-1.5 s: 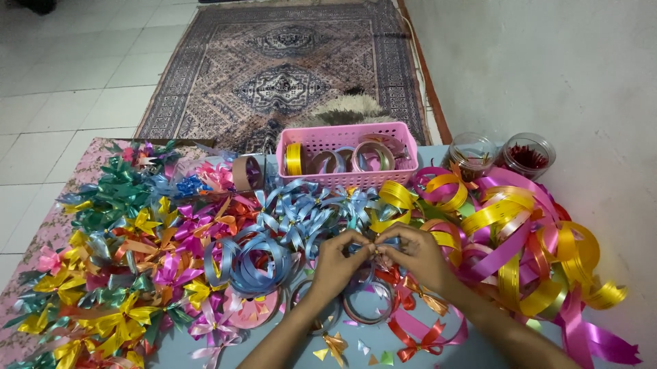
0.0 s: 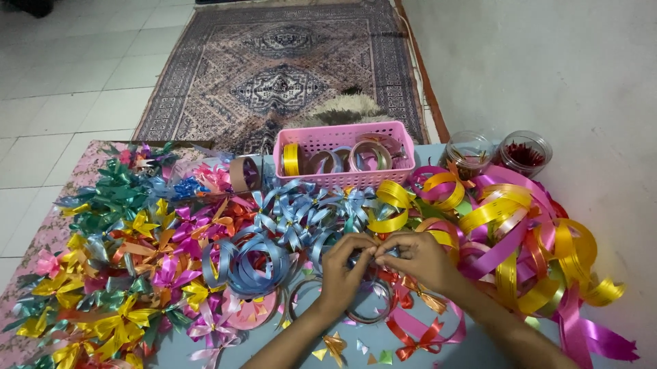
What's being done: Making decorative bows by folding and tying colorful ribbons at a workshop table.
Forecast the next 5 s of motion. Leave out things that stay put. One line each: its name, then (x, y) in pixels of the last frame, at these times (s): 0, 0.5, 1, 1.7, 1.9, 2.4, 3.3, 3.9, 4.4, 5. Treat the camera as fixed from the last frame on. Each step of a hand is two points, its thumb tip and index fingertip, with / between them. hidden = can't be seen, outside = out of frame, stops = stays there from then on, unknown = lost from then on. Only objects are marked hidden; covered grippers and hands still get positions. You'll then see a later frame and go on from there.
small light blue ribbon bow: (375, 253) (378, 251) (378, 251) (385, 258) (389, 261) (394, 271) (373, 253) stops
left hand: (374, 252)/(375, 247) (378, 253)/(378, 250) (379, 252)/(379, 245) (383, 261)/(382, 260) (383, 269)/(386, 264) (385, 273)/(391, 267) (371, 248)/(373, 249) (369, 248)/(372, 247) (376, 254)/(374, 254) (376, 258)/(374, 255)
right hand: (380, 263)/(376, 255) (385, 257)/(384, 251) (388, 255)/(384, 250) (389, 251)/(385, 250) (391, 254)/(389, 256) (387, 262)/(384, 275) (383, 265)/(374, 255) (385, 262)/(375, 253) (382, 259)/(380, 251) (382, 258)/(380, 247)

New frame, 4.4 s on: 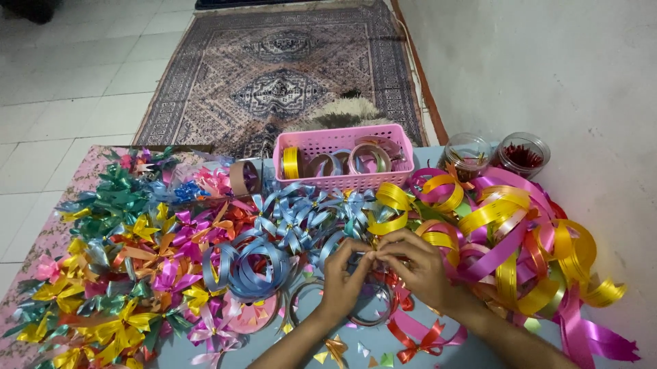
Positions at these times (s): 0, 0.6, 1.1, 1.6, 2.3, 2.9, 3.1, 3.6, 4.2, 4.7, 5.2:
small light blue ribbon bow: (374, 255) (374, 255) (383, 257) (375, 250) (374, 248) (368, 243) (366, 241) (377, 251) (383, 258) (375, 254) (374, 253)
left hand: (374, 255)/(372, 256) (374, 259)/(373, 256) (376, 262)/(379, 261) (373, 255)/(372, 249) (375, 256)/(377, 251) (364, 242)/(366, 242) (360, 241)/(361, 238) (372, 252)/(373, 251) (380, 271)/(381, 264) (373, 258)/(371, 253) (372, 254)/(371, 252)

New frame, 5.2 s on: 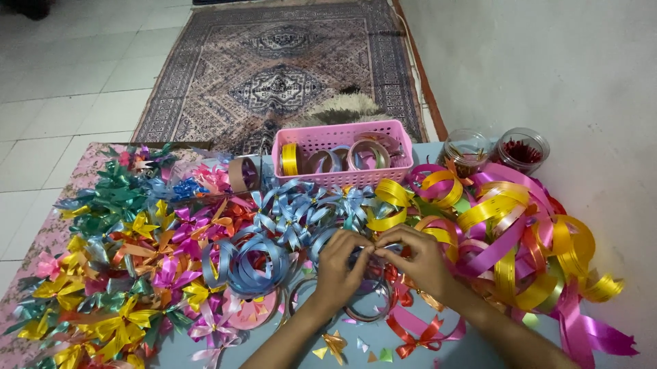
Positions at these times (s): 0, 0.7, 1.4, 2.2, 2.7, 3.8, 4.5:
left hand: (372, 250)/(370, 248) (368, 244)/(369, 236) (382, 257)/(378, 254) (363, 239)/(363, 240) (362, 241)/(362, 240) (372, 244)/(367, 244) (370, 248)/(370, 243)
right hand: (380, 257)/(380, 247) (394, 239)/(398, 231) (390, 242)/(390, 226) (382, 254)/(383, 245) (371, 269)/(374, 221) (388, 244)/(389, 247) (395, 239)/(388, 242)

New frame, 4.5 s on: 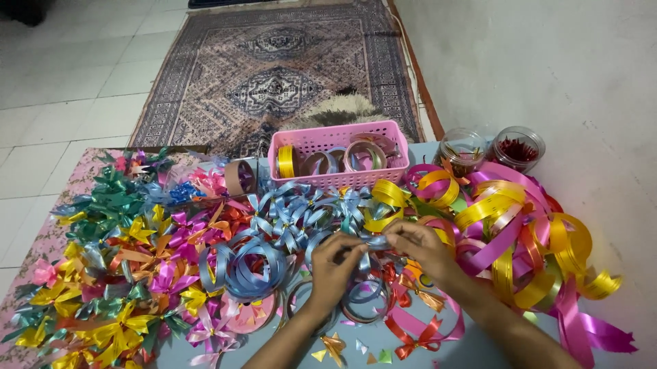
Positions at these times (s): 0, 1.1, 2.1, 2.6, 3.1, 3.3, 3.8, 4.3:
small light blue ribbon bow: (371, 244) (368, 245) (369, 245) (370, 243) (371, 254) (371, 257) (364, 239) (339, 231)
left hand: (366, 248)/(367, 244) (362, 247)/(362, 247) (362, 247)/(360, 243) (366, 248)/(362, 242) (378, 264)/(377, 259) (379, 266)/(378, 260) (360, 244)/(356, 246) (339, 230)/(321, 231)
right hand: (391, 239)/(385, 242) (377, 254)/(376, 250) (380, 255)/(383, 255) (385, 249)/(380, 241) (375, 262)/(373, 256) (376, 265)/(377, 263) (377, 261)/(373, 235) (376, 247)/(372, 242)

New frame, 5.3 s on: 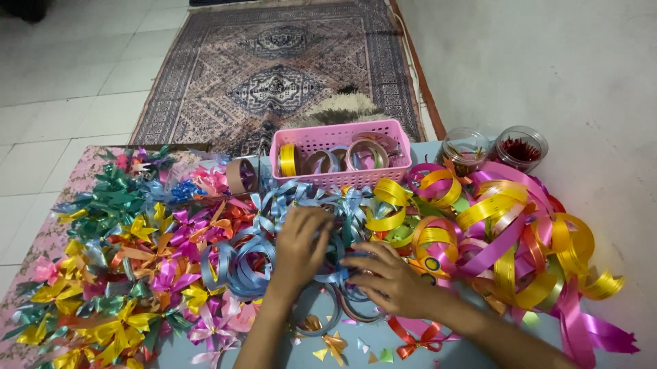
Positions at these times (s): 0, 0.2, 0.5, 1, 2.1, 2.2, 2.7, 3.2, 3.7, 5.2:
light blue ribbon strip: (337, 273) (352, 257) (351, 257) (349, 257) (407, 215) (413, 211) (375, 255) (364, 227) (376, 256) (374, 246)
left hand: (329, 227)/(331, 216) (365, 255)/(362, 245) (357, 245)/(356, 241) (354, 249)/(360, 241) (360, 255)/(363, 260) (361, 255)/(363, 262) (355, 242)/(362, 241) (351, 237)/(355, 241) (366, 266)/(363, 268) (379, 266)/(376, 252)
right hand: (361, 288)/(352, 283) (368, 279)/(358, 270) (372, 287)/(356, 290) (374, 290)/(355, 295) (462, 206)/(458, 179) (473, 200)/(474, 174) (428, 244)/(429, 220) (386, 296)/(357, 287) (394, 253)/(381, 237) (387, 251)/(395, 247)

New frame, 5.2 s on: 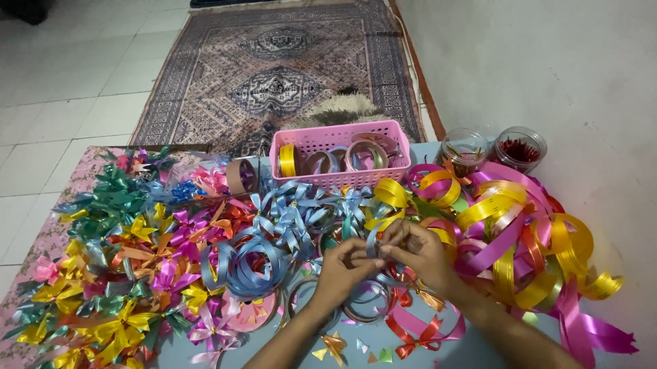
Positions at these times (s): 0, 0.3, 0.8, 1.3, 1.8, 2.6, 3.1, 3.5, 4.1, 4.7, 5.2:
left hand: (378, 266)/(375, 252) (363, 248)/(364, 243) (367, 250)/(368, 246) (359, 242)/(372, 239) (375, 257)/(369, 247) (379, 256)/(368, 257) (375, 254)/(366, 250) (378, 258)/(369, 254) (380, 259)/(369, 260) (375, 269)/(376, 257) (377, 264)/(379, 258)
right hand: (386, 251)/(393, 247) (379, 264)/(375, 240) (377, 264)/(376, 239) (388, 250)/(387, 240) (386, 249)/(393, 243) (384, 255)/(378, 246) (378, 263)/(381, 254) (381, 260)/(379, 249) (386, 254)/(380, 245) stops

